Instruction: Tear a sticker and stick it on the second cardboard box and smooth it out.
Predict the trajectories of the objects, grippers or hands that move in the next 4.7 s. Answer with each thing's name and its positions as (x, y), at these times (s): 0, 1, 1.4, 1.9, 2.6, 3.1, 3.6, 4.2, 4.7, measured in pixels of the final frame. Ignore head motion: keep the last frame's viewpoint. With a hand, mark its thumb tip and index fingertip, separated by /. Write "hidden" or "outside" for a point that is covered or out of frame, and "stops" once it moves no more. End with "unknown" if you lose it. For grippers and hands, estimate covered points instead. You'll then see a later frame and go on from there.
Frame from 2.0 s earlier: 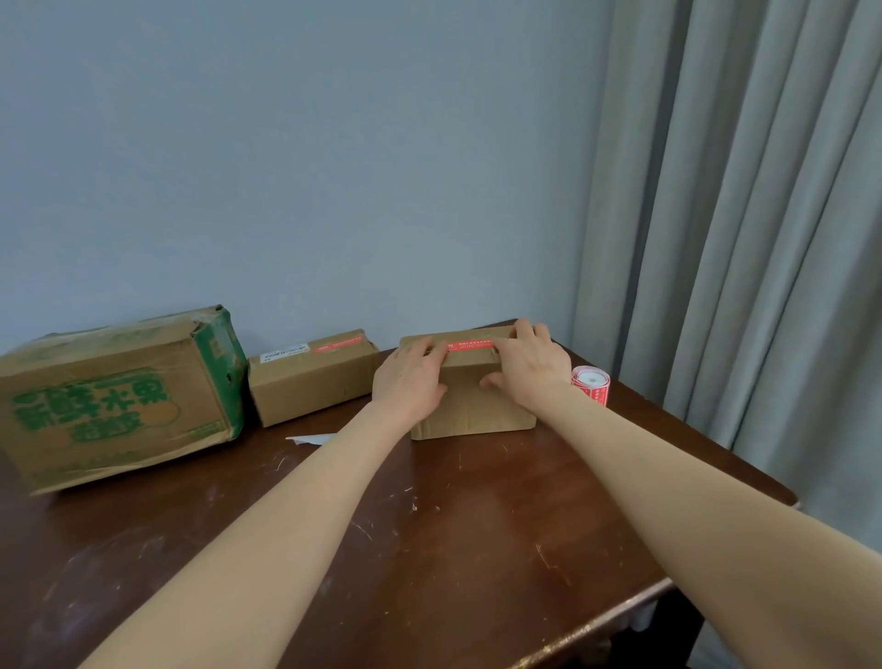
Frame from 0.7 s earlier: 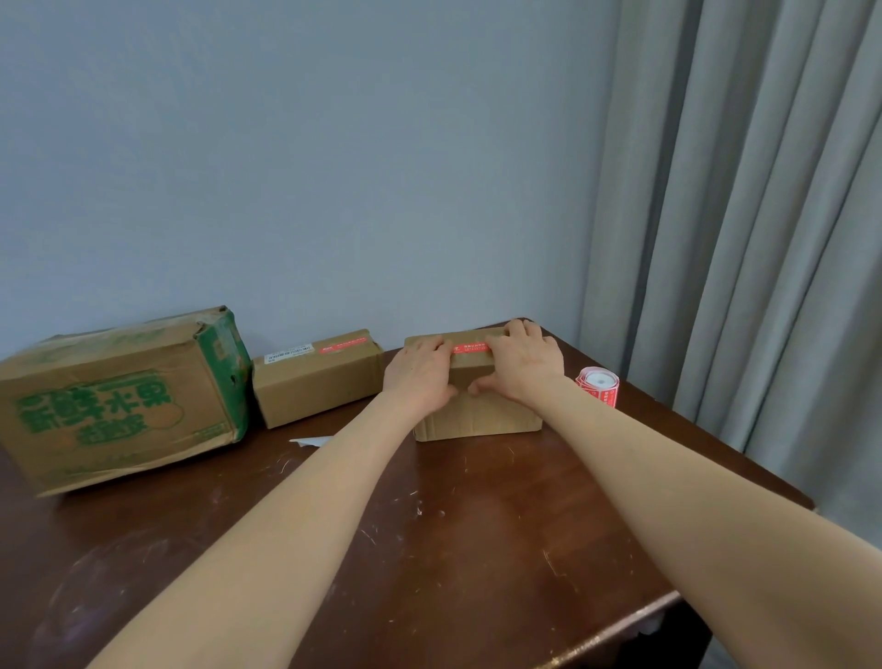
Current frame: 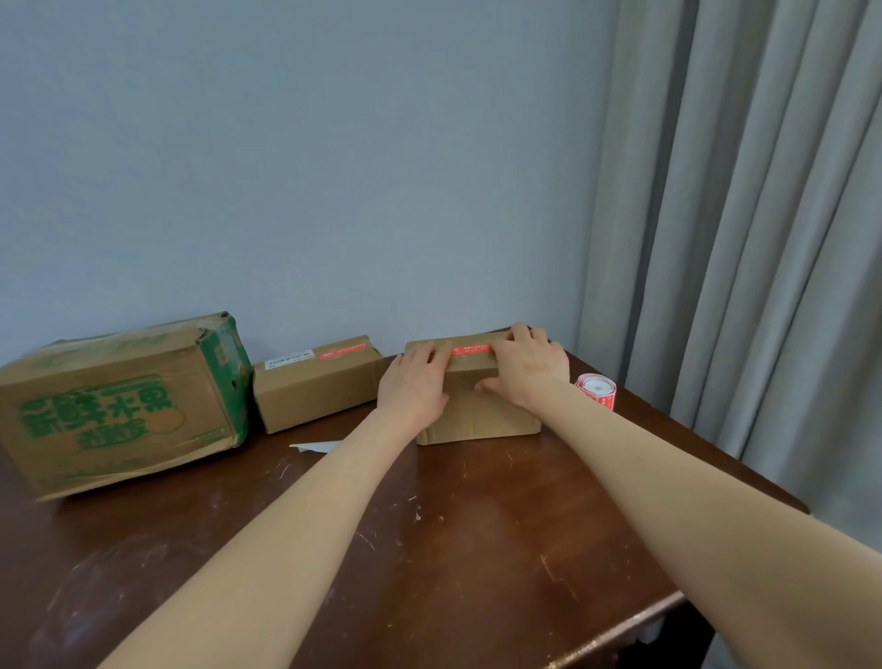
brown cardboard box with shipping label: (474, 390) (474, 390) (474, 390) (474, 390) (470, 386) (461, 362) (459, 354) (460, 381) (459, 385)
left hand: (445, 383)/(449, 333) (448, 382)/(445, 334) (461, 388)/(458, 335) (443, 387)/(444, 336) (429, 396)/(410, 383) (400, 340)/(396, 340) (406, 333)/(402, 325) (411, 363)/(407, 345) (412, 356)/(393, 332)
right hand: (472, 382)/(492, 347) (475, 381)/(493, 340) (469, 388)/(483, 346) (485, 379)/(496, 351) (498, 381)/(526, 339) (493, 319)/(513, 327) (516, 339)/(521, 314) (509, 356)/(501, 348) (518, 350)/(507, 344)

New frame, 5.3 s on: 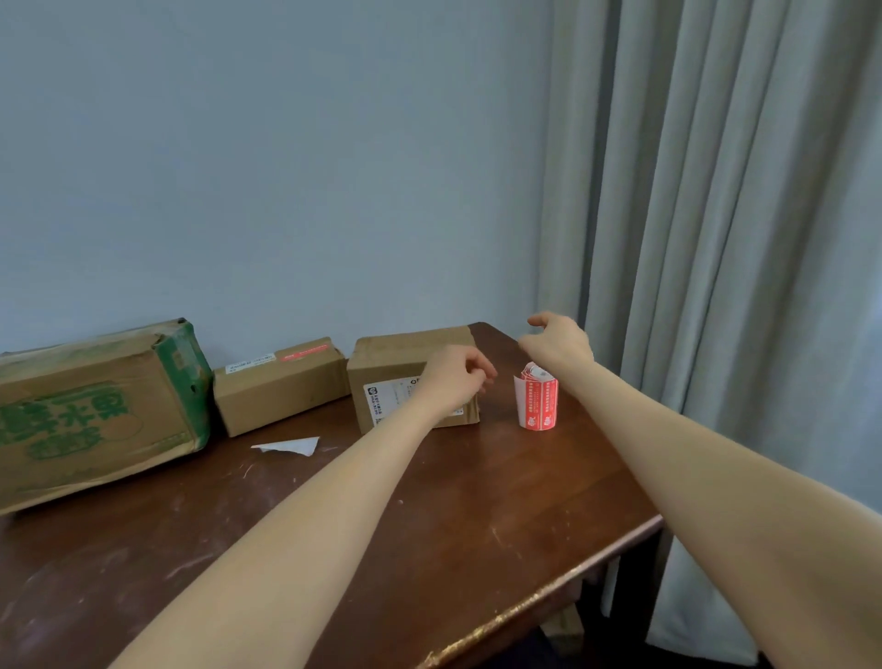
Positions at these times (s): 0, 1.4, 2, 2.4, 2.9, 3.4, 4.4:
roll of red stickers: (537, 397) (541, 405) (539, 407) (540, 408) (541, 412) stops
left hand: (471, 371)/(495, 374) (505, 381)/(506, 384) (495, 381)/(495, 384) (507, 381)/(507, 383) (511, 381)/(511, 386) (514, 383)/(512, 387) (517, 396)/(511, 389)
right hand: (524, 341)/(529, 316) (519, 390)/(525, 370) (511, 392)/(516, 384) (511, 386)/(514, 387) (514, 380)/(511, 386) (515, 380)/(511, 390) (514, 391)/(517, 391)

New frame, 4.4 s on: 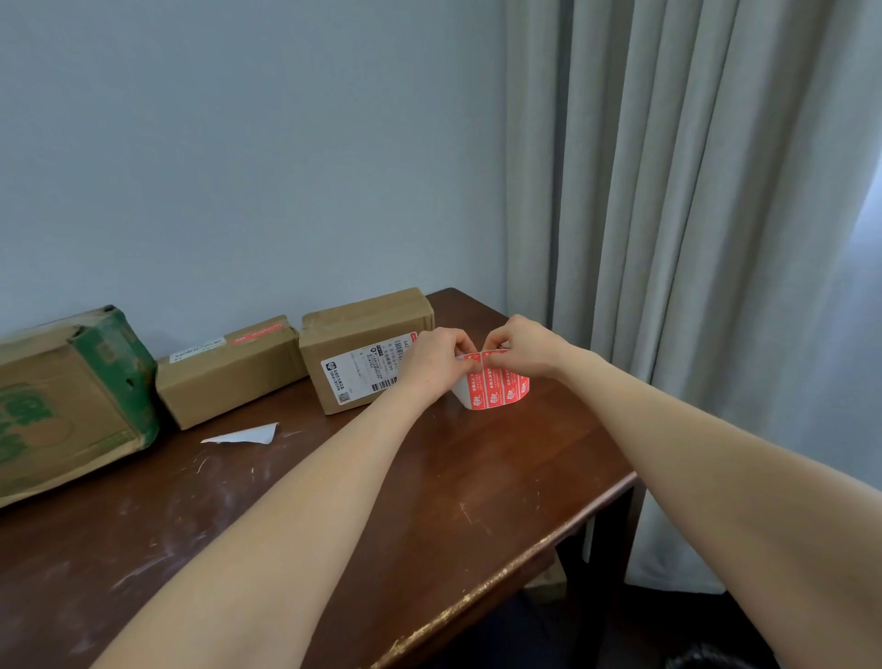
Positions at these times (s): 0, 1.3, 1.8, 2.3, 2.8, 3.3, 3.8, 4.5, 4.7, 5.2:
roll of red stickers: (506, 383) (508, 382) (507, 382) (503, 382) (504, 381) (484, 380) stops
red sticker: (477, 383) (478, 385) (478, 382) (463, 402) (430, 376) (420, 373) (388, 374) (390, 372) (392, 375) (390, 388)
white sticker backing paper: (462, 392) (466, 392) (461, 382) (447, 401) (419, 379) (405, 372) (375, 363) (386, 358) (389, 361) (387, 372)
left hand: (483, 364)/(476, 357) (480, 371)/(472, 370) (473, 389)/(470, 384) (457, 412)/(452, 412) (426, 390)/(419, 360) (406, 374)/(403, 342) (369, 367)/(361, 344) (359, 365)/(359, 365) (359, 365)/(362, 369) (379, 371)/(376, 374)
right hand: (479, 359)/(482, 359) (486, 361)/(483, 356) (485, 372)/(485, 350) (489, 368)/(485, 346) (484, 377)/(479, 319) (418, 337)/(428, 315) (401, 365)/(405, 357) (409, 357)/(411, 359) (416, 361)/(413, 363) (385, 384)/(394, 388)

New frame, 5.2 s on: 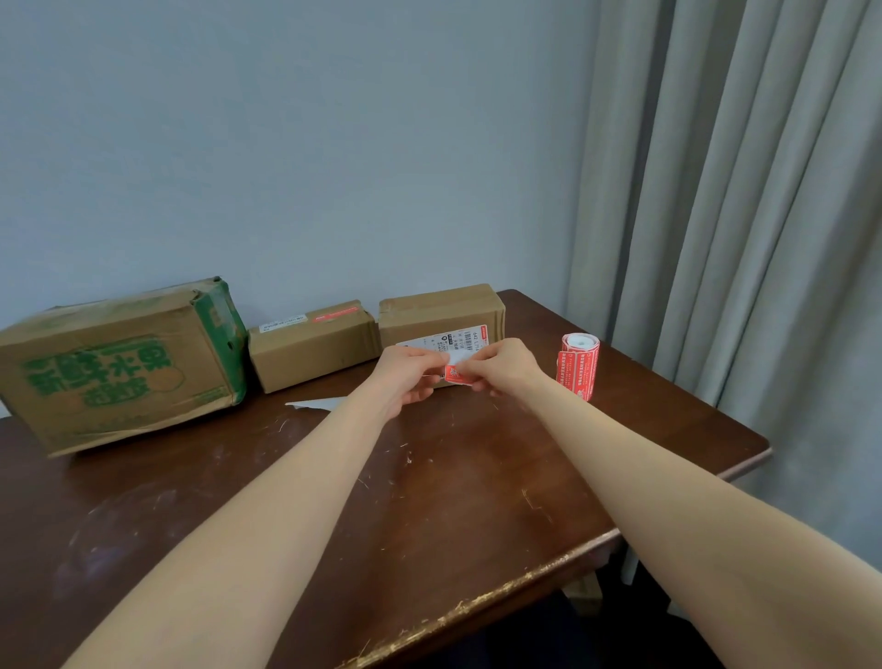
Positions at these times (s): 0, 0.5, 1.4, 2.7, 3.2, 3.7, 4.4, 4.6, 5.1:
red sticker: (459, 375) (460, 377) (461, 384) (451, 383) (448, 361) (436, 370) (461, 332) (462, 327) (434, 284)
white sticker backing paper: (458, 360) hidden hidden (433, 372) (372, 392) (333, 421) (343, 416) stops
left hand: (450, 358)/(447, 360) (452, 361)/(450, 362) (448, 361)/(448, 363) (425, 372)/(426, 372) (342, 393)/(344, 397) (321, 379)/(330, 379) (440, 305)/(432, 308) (441, 302)/(433, 307) (403, 280)/(403, 282)
right hand: (455, 370)/(463, 376) (452, 371)/(453, 367) (446, 369)/(451, 365) (443, 367)/(451, 372) (460, 341)/(463, 351) (440, 347)/(442, 346) (441, 313)/(449, 296) (440, 309)/(447, 292) (463, 271)/(474, 284)

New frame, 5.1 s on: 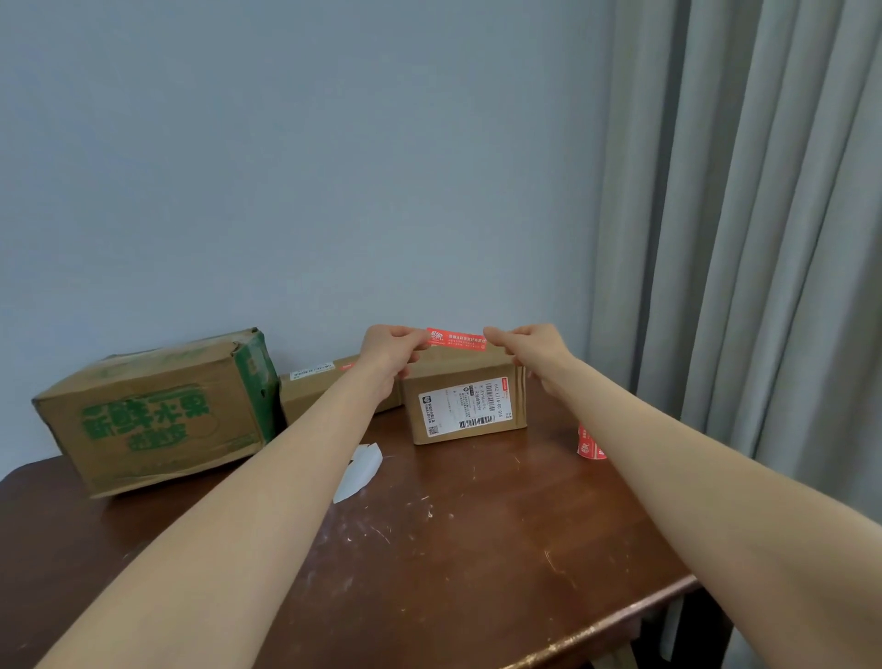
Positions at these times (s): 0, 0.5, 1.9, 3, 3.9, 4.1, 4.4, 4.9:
red sticker: (456, 339) (463, 328) (448, 355) (452, 370) stops
left hand: (426, 334)/(426, 336) (436, 326)/(433, 328) (423, 348)/(417, 353) (428, 364)/(414, 370) (418, 359)/(423, 342) (447, 383)/(451, 354) (438, 400)/(428, 361) (439, 407)/(427, 361)
right hand: (484, 326)/(495, 338) (488, 323)/(491, 333) (482, 351)/(495, 349) (486, 359)/(489, 361) (492, 346)/(478, 342) (462, 364)/(449, 358) (472, 365)/(475, 368) (469, 363)/(475, 363)

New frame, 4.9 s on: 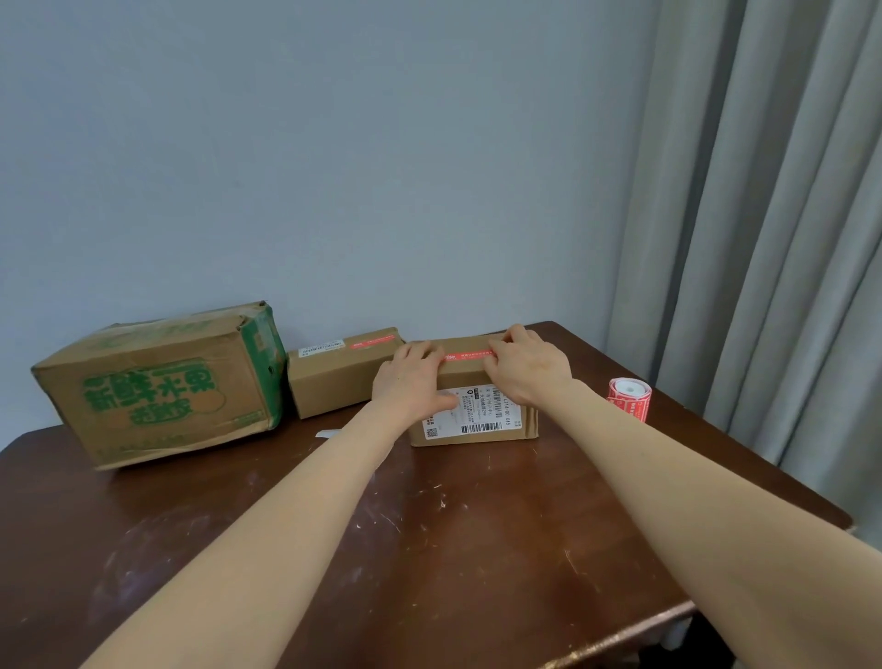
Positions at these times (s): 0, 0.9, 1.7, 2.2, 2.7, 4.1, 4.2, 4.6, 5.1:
left hand: (455, 393)/(443, 344) (454, 393)/(446, 346) (462, 390)/(450, 344) (460, 386)/(445, 347) (453, 382)/(458, 343) (463, 391)/(462, 343) (458, 390)/(450, 342) stops
right hand: (489, 348)/(494, 348) (482, 350)/(498, 357) (487, 348)/(492, 354) (488, 344)/(498, 354) (490, 345)/(496, 357) (467, 353)/(468, 346) (465, 354)/(483, 349) (473, 357)/(498, 355) (478, 357)/(493, 357)

